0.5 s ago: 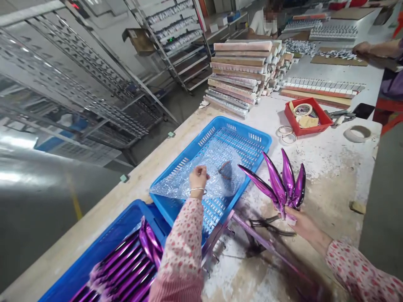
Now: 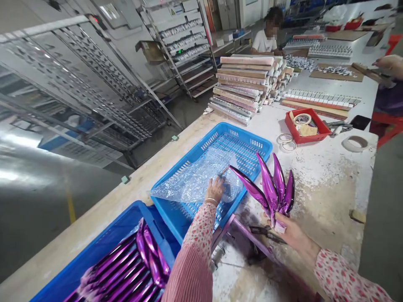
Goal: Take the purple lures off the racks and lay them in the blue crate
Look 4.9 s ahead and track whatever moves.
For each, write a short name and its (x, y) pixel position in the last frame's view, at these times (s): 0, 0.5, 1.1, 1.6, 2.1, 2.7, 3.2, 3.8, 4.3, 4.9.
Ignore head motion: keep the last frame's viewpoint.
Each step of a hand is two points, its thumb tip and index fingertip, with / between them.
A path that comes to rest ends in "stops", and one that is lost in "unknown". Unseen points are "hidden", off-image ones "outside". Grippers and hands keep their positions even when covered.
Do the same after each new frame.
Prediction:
bubble wrap sheet: (196, 179) (175, 147) outside outside outside outside outside outside outside outside
bunch of purple lures: (277, 189) (276, 179) (248, 206) (144, 299) (124, 269) (75, 289) outside (141, 253) (161, 246) (159, 249)
purple lure: (249, 186) (248, 178) (210, 229) outside outside outside outside outside (132, 289) (132, 284)
purple lure: (268, 182) (267, 174) (234, 204) outside (94, 280) outside outside (117, 270) (149, 247) (144, 248)
left hand: (221, 189)/(226, 190) (190, 162)/(190, 154) outside outside outside outside outside outside outside outside
right hand: (274, 213)/(272, 212) (273, 206)/(269, 203) (253, 255)/(248, 238) outside outside unknown

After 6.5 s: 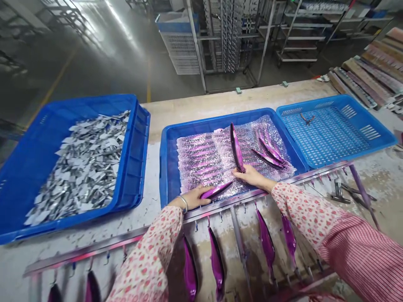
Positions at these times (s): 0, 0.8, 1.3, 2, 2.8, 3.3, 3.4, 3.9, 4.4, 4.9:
purple lure: (216, 190) (203, 198) (214, 194) (210, 194) stops
purple lure: (237, 149) (202, 162) (212, 186) (208, 189) stops
purple lure: (288, 235) (288, 235) (288, 235) (288, 235) (272, 261) (286, 260) (274, 222) (241, 182) (241, 184) (230, 211)
purple lure: (266, 241) (266, 241) (266, 241) (266, 241) (266, 241) (266, 241) (266, 241) (250, 222) outside (216, 280)
left hand: (210, 201)/(213, 189) (208, 167)/(206, 157) (204, 190)/(206, 185) (284, 244)/(272, 220) (284, 254)/(277, 247) (304, 270)/(282, 250) (286, 256)/(264, 239) (263, 229)/(254, 224) (258, 288)/(258, 280) (241, 278)/(230, 263)
right hand: (233, 174)/(235, 176) (213, 191)/(212, 181) (277, 163)/(278, 159) (277, 186)/(277, 177) (278, 191)/(279, 176) (301, 279)/(291, 265) (291, 251)/(289, 246) (254, 195)/(256, 188) (256, 194)/(256, 189) (248, 229)/(249, 221)

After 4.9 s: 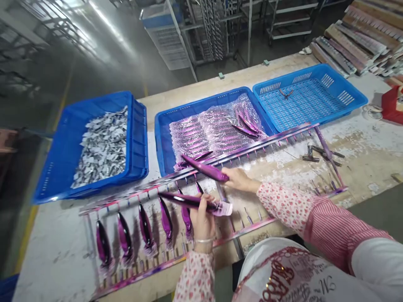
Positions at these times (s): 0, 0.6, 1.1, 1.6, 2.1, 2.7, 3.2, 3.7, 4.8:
purple lure: (207, 169) (177, 125) (195, 156) (193, 157) (193, 157) (192, 153) (190, 156) stops
purple lure: (189, 201) (168, 122) (198, 151) (195, 148) (198, 150) (192, 148) (191, 151) stops
left hand: (204, 199)/(202, 196) (186, 145)/(178, 135) (190, 161)/(193, 152) (189, 158)/(193, 153) (193, 155)/(195, 151) (184, 153)/(185, 144) (214, 204)/(206, 199) (211, 203)/(204, 197) (210, 202)/(202, 197)
right hand: (221, 180)/(222, 176) (211, 166)/(211, 158) (210, 151)/(209, 150) (205, 156)/(203, 151) (205, 158)/(201, 152) (205, 157)/(204, 151) (192, 177)/(200, 165) stops

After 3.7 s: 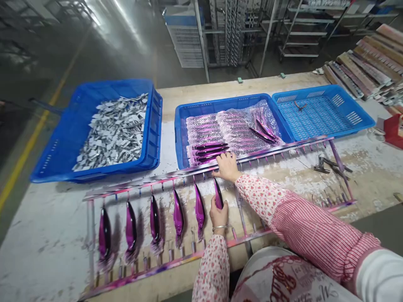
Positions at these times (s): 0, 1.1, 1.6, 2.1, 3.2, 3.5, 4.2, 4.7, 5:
purple lure: (218, 195) (216, 194) (217, 195) (219, 202) (185, 236) (187, 158) (189, 155) (197, 188) (202, 175)
purple lure: (199, 207) (199, 207) (199, 207) (199, 207) (199, 207) (199, 202) (178, 208) (155, 215) (192, 171)
left hand: (224, 200)/(216, 194) (224, 199)/(214, 194) (227, 200)/(220, 195) (227, 206)/(220, 198) (198, 233)/(197, 223) (205, 206)/(193, 197) unknown
right hand: (211, 172)/(218, 160) (211, 173)/(216, 159) (213, 174)/(218, 159) (213, 174)/(219, 160) (208, 248)/(207, 231) (194, 184)/(198, 180) (195, 177)/(199, 173) (199, 217)/(207, 215) (199, 203)/(203, 201)

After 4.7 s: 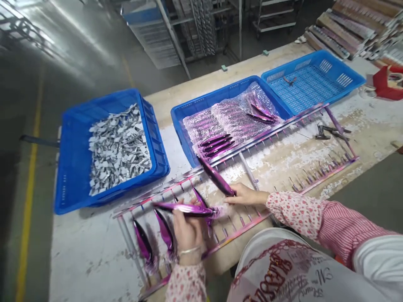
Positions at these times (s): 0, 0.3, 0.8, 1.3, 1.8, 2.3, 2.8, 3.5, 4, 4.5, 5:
purple lure: (216, 177) (220, 163) (213, 109) (214, 132) (212, 136) stops
purple lure: (186, 209) (208, 163) (205, 109) (213, 129) (212, 133) stops
purple lure: (200, 199) (200, 199) (200, 199) (200, 199) (200, 199) (200, 199) (200, 199) (204, 202) (185, 256) (175, 230) (167, 173)
left hand: (177, 207)/(183, 201) (216, 164)/(212, 161) (212, 124)/(205, 113) (213, 137)/(214, 133) (208, 134)/(208, 133) (208, 134)/(208, 132) (206, 133)/(207, 132) (213, 204)/(202, 204) (197, 238)/(198, 238) (181, 230)/(180, 222) (187, 213)/(186, 214)
right hand: (224, 202)/(230, 199) (222, 190)/(224, 188) (234, 161)/(233, 157) (236, 168)/(234, 166) (237, 166)/(234, 166) (237, 166)/(234, 167) (237, 167)/(234, 168) (188, 184)/(187, 174) (191, 183)/(187, 173) (192, 247)/(197, 242) (181, 185)/(183, 181)

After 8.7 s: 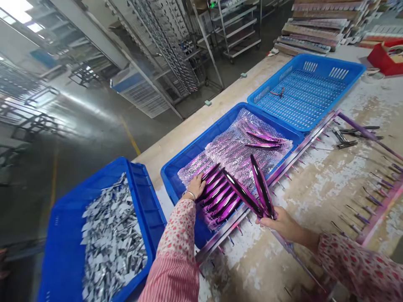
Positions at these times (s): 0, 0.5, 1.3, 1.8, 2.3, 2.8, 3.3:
purple lure: (262, 186) (211, 171) (206, 174) stops
purple lure: (243, 194) (203, 169) (204, 166) (205, 168) stops
left hand: (204, 182)/(204, 174) (220, 178)/(213, 170) (203, 172)/(201, 166) (201, 171)/(199, 165) outside outside outside
right hand: (258, 220)/(259, 222) (217, 203)/(220, 198) (224, 197)/(221, 197) (224, 196)/(222, 197) (229, 195)/(228, 192) outside/(166, 295) outside

